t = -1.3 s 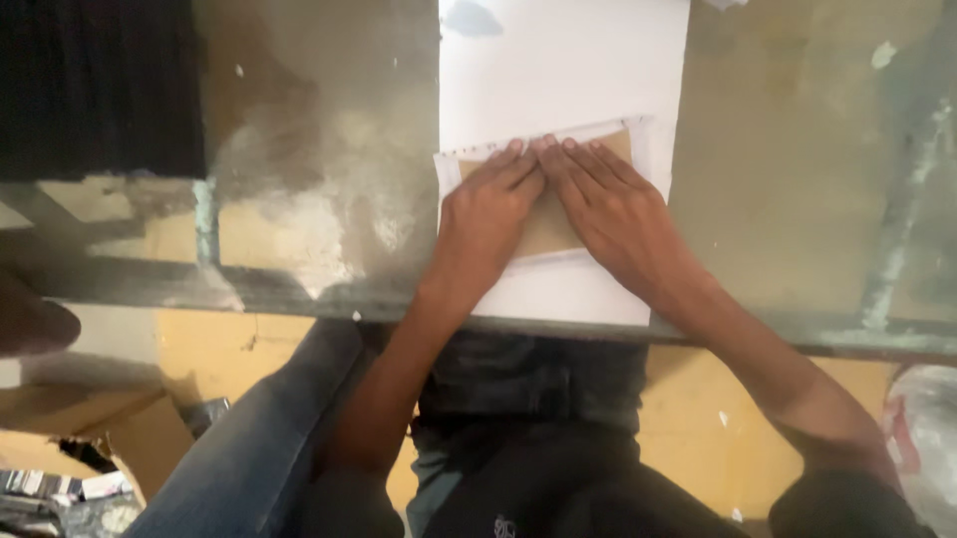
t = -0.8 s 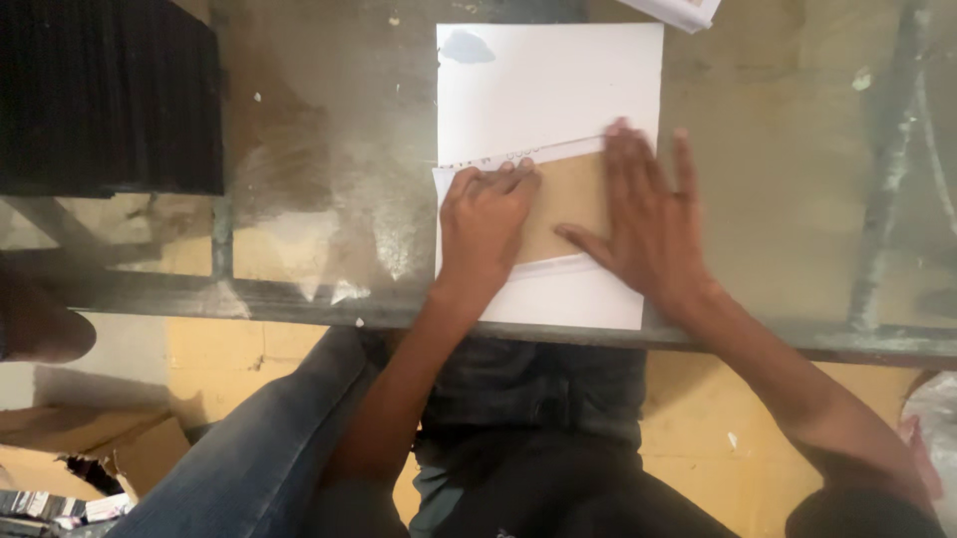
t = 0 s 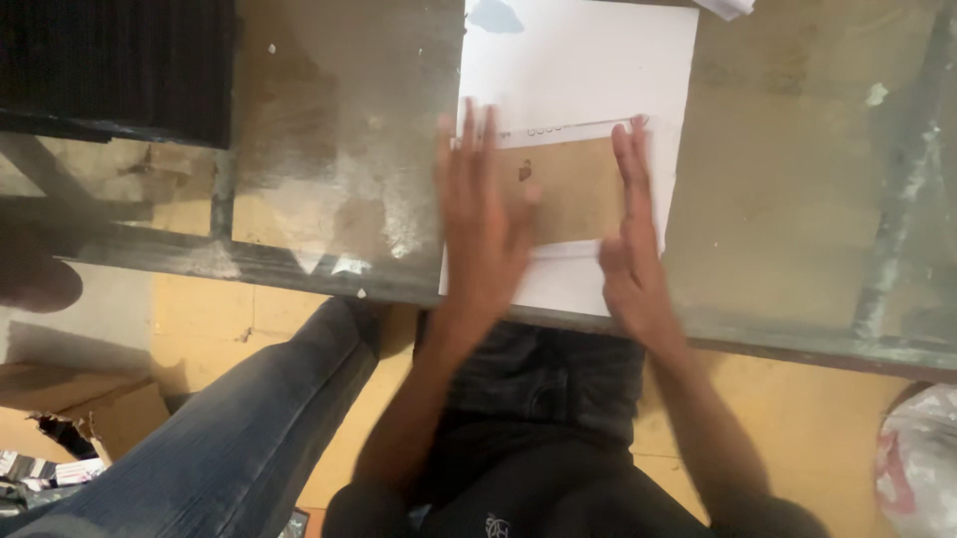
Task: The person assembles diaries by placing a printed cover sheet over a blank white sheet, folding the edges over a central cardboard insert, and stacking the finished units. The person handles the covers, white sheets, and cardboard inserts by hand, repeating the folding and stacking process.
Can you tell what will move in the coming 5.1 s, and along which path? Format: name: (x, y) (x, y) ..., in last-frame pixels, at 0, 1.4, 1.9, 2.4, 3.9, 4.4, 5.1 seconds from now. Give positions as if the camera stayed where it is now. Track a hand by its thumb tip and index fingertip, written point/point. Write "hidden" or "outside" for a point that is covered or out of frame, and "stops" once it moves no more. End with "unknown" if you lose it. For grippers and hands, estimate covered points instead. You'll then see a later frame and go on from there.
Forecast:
cardboard insert wrapped in printed cover sheet: (553, 191) (559, 314) (598, 238) (596, 220) (591, 235) (590, 220) (583, 225)
left hand: (542, 191)/(491, 117) (556, 300)/(606, 155) (575, 219)/(601, 177) (575, 216)/(597, 188) (658, 292)/(626, 176) (628, 278)/(597, 174) (550, 245)/(502, 167)
right hand: (595, 236)/(618, 139) (639, 313)/(619, 279) (641, 214)/(628, 184) (617, 210)/(615, 174) (605, 261)/(672, 183) (573, 250)/(634, 174) (619, 254)/(677, 193)

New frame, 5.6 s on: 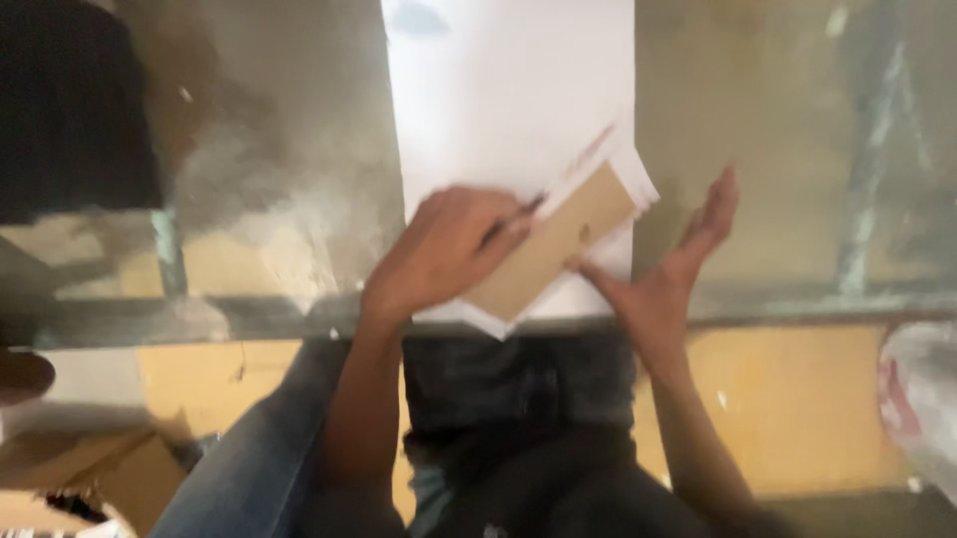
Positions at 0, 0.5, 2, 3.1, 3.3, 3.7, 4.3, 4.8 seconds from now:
cardboard insert wrapped in printed cover sheet: (553, 239) (555, 217) (547, 247) (539, 240) (534, 228) (544, 246) (532, 239) (532, 233)
left hand: (535, 219)/(512, 236) (502, 132)/(536, 153) (489, 178)/(503, 161) (509, 144)/(499, 73) (577, 91)/(598, 16) (576, 32)/outside (554, 91)/(534, 74) (582, 105)/(584, 67)
right hand: (572, 258)/(717, 176) (629, 130)/(601, 138) (600, 177)/(584, 116) (545, 225)/(542, 163) (547, 210)/(547, 163) (548, 223)/(647, 123) (513, 279)/(567, 201) (515, 276)/(567, 199)

